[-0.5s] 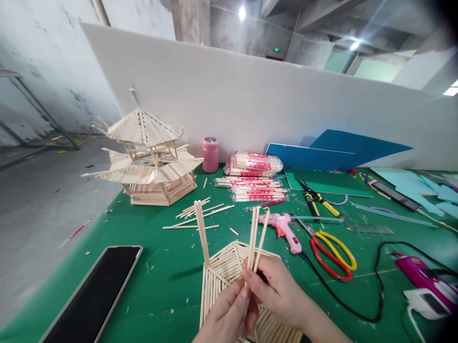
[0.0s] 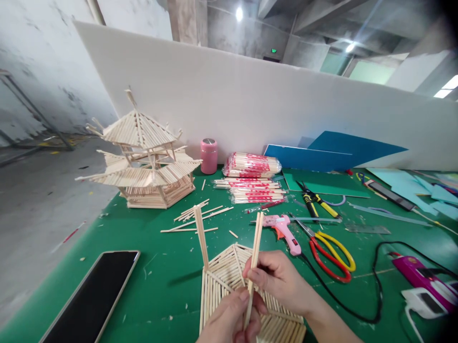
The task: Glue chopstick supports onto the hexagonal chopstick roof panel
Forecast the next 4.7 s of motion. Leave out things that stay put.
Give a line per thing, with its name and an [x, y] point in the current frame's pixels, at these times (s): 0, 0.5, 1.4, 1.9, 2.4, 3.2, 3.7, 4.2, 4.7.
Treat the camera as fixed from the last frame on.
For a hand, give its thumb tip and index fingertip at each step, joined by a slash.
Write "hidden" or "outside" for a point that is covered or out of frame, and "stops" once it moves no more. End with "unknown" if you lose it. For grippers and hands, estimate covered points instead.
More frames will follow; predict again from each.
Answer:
bundle of wooden chopsticks: [253, 269] [253, 262] [262, 266] [261, 269] [261, 268] [251, 306] [244, 306] [231, 295] [228, 300]
left hand: [248, 287]/[261, 312] [251, 285]/[253, 312] [271, 339]/[279, 310] outside/[280, 314] outside/[282, 320] [251, 248]/[265, 263] [251, 252]/[259, 277] [251, 267]/[247, 293] [252, 267]/[252, 296]
right hand: [249, 274]/[246, 285] [247, 266]/[247, 282] [259, 237]/[259, 251] [257, 240]/[257, 255] [258, 241]/[257, 256] [246, 308]/[245, 339] [250, 315]/[250, 339] [317, 255]/[315, 250] [332, 251]/[334, 253]

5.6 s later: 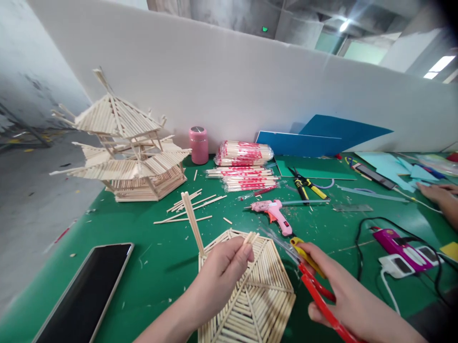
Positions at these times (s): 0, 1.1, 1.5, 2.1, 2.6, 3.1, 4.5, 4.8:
bundle of wooden chopsticks: [230, 269] [229, 269] [230, 266] [219, 271] [220, 271] [221, 273] [224, 276] [234, 272]
red and yellow handled scissors: [309, 273] [293, 276] [292, 274] [298, 281] [297, 284] [292, 284] [293, 287] [302, 265]
left hand: [250, 245]/[251, 268] [247, 253]/[248, 271] [248, 253]/[249, 269] [245, 265]/[251, 275] [246, 269]/[255, 277] [250, 270]/[255, 284] [256, 274]/[257, 290] [258, 270]/[252, 294]
right hand: [309, 303]/[293, 244] [301, 319]/[288, 250] [298, 313]/[287, 249] [294, 300]/[286, 274] [294, 304]/[291, 282] [287, 305]/[282, 264] [286, 309]/[286, 282] [290, 274]/[295, 268]

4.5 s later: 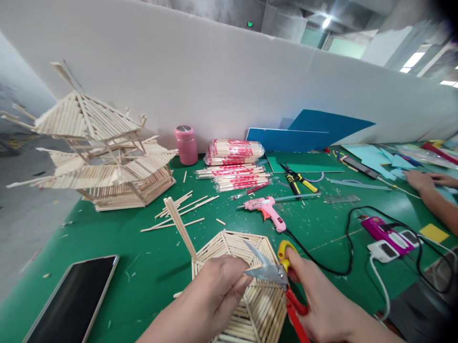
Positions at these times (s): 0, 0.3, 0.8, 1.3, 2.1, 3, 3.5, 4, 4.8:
bundle of wooden chopsticks: [216, 284] [227, 278] [229, 276] [224, 270] [229, 273] outside [234, 301] [223, 260] [218, 264]
single wooden chopstick: hidden hidden hidden hidden hidden hidden hidden [259, 243] [237, 235]
red and yellow handled scissors: [288, 286] [296, 263] [295, 259] [289, 271] [296, 265] [327, 240] stops
left hand: [250, 278]/[252, 294] [252, 273]/[247, 298] [249, 258]/[247, 289] [245, 255]/[244, 278] [249, 262]/[244, 287] [284, 273]/[287, 300] [238, 324]/[243, 339] [229, 273]/[234, 284] [223, 273]/[229, 275]
right hand: [283, 308]/[281, 281] [285, 272]/[290, 266] [279, 274]/[283, 259] [281, 291]/[281, 265] [285, 266]/[290, 264] [270, 263]/[253, 271] [246, 244]/[234, 245] [249, 230]/[251, 249] [243, 239]/[247, 240]

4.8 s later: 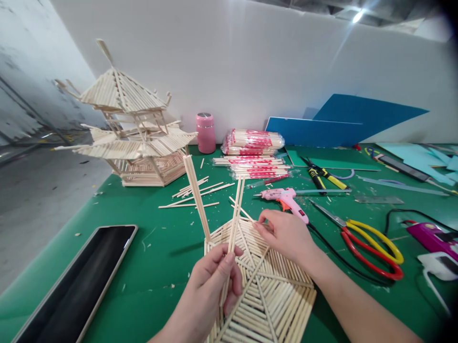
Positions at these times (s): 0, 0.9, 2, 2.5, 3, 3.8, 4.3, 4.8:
bundle of wooden chopsticks: [232, 243] [249, 256] [261, 239] [267, 249] [266, 252] [252, 248] [243, 226] [233, 230]
left hand: [236, 252]/[243, 256] [252, 270]/[258, 274] [248, 269]/[258, 251] [270, 319]/[281, 292] [270, 329]/[280, 299] [253, 256]/[261, 268] [249, 240]/[252, 250] [239, 239]/[244, 251]
right hand: [259, 224]/[263, 227] [250, 224]/[247, 238] [264, 208]/[262, 218] [266, 209]/[265, 221] [265, 212]/[264, 223] [252, 224]/[252, 238] [281, 209]/[275, 210] [294, 208]/[293, 206]

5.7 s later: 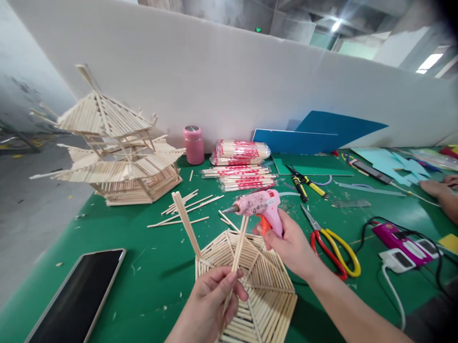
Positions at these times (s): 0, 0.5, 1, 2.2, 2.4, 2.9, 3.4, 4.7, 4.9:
bundle of wooden chopsticks: [235, 265] [233, 261] [229, 258] [229, 255] [227, 254] [225, 252] [227, 252] stops
pink hot glue gun: [263, 206] hidden hidden [256, 193] [268, 189] [290, 217] [286, 221] [288, 229] [291, 225]
left hand: [240, 272]/[244, 278] [237, 268]/[242, 272] [234, 264]/[239, 268] [233, 267]/[236, 272] [233, 265]/[234, 271] [231, 264]/[232, 271] [231, 265]/[233, 277] [234, 267]/[236, 274] [234, 267]/[234, 282]

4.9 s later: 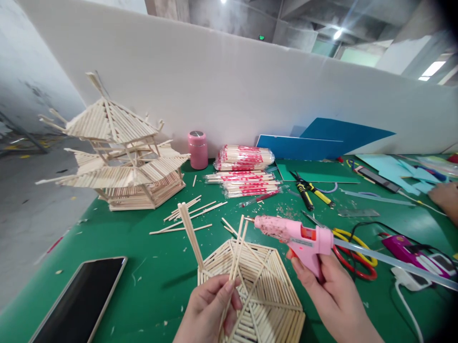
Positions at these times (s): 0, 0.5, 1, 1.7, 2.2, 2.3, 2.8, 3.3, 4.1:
pink hot glue gun: [300, 237] [297, 252] [304, 252] [319, 255] [322, 255] [320, 255] [323, 252] [318, 259] [311, 266]
left hand: [239, 282]/[240, 298] [237, 278]/[239, 294] [234, 283]/[238, 299] [231, 285]/[234, 289] [231, 285]/[233, 285] stops
right hand: [297, 266]/[293, 245] [297, 284]/[293, 261] [299, 279]/[298, 259] [312, 278]/[309, 258] [313, 279]/[311, 259] [311, 279]/[308, 260] [314, 278]/[315, 254] [310, 285]/[309, 263] [305, 290]/[301, 272]

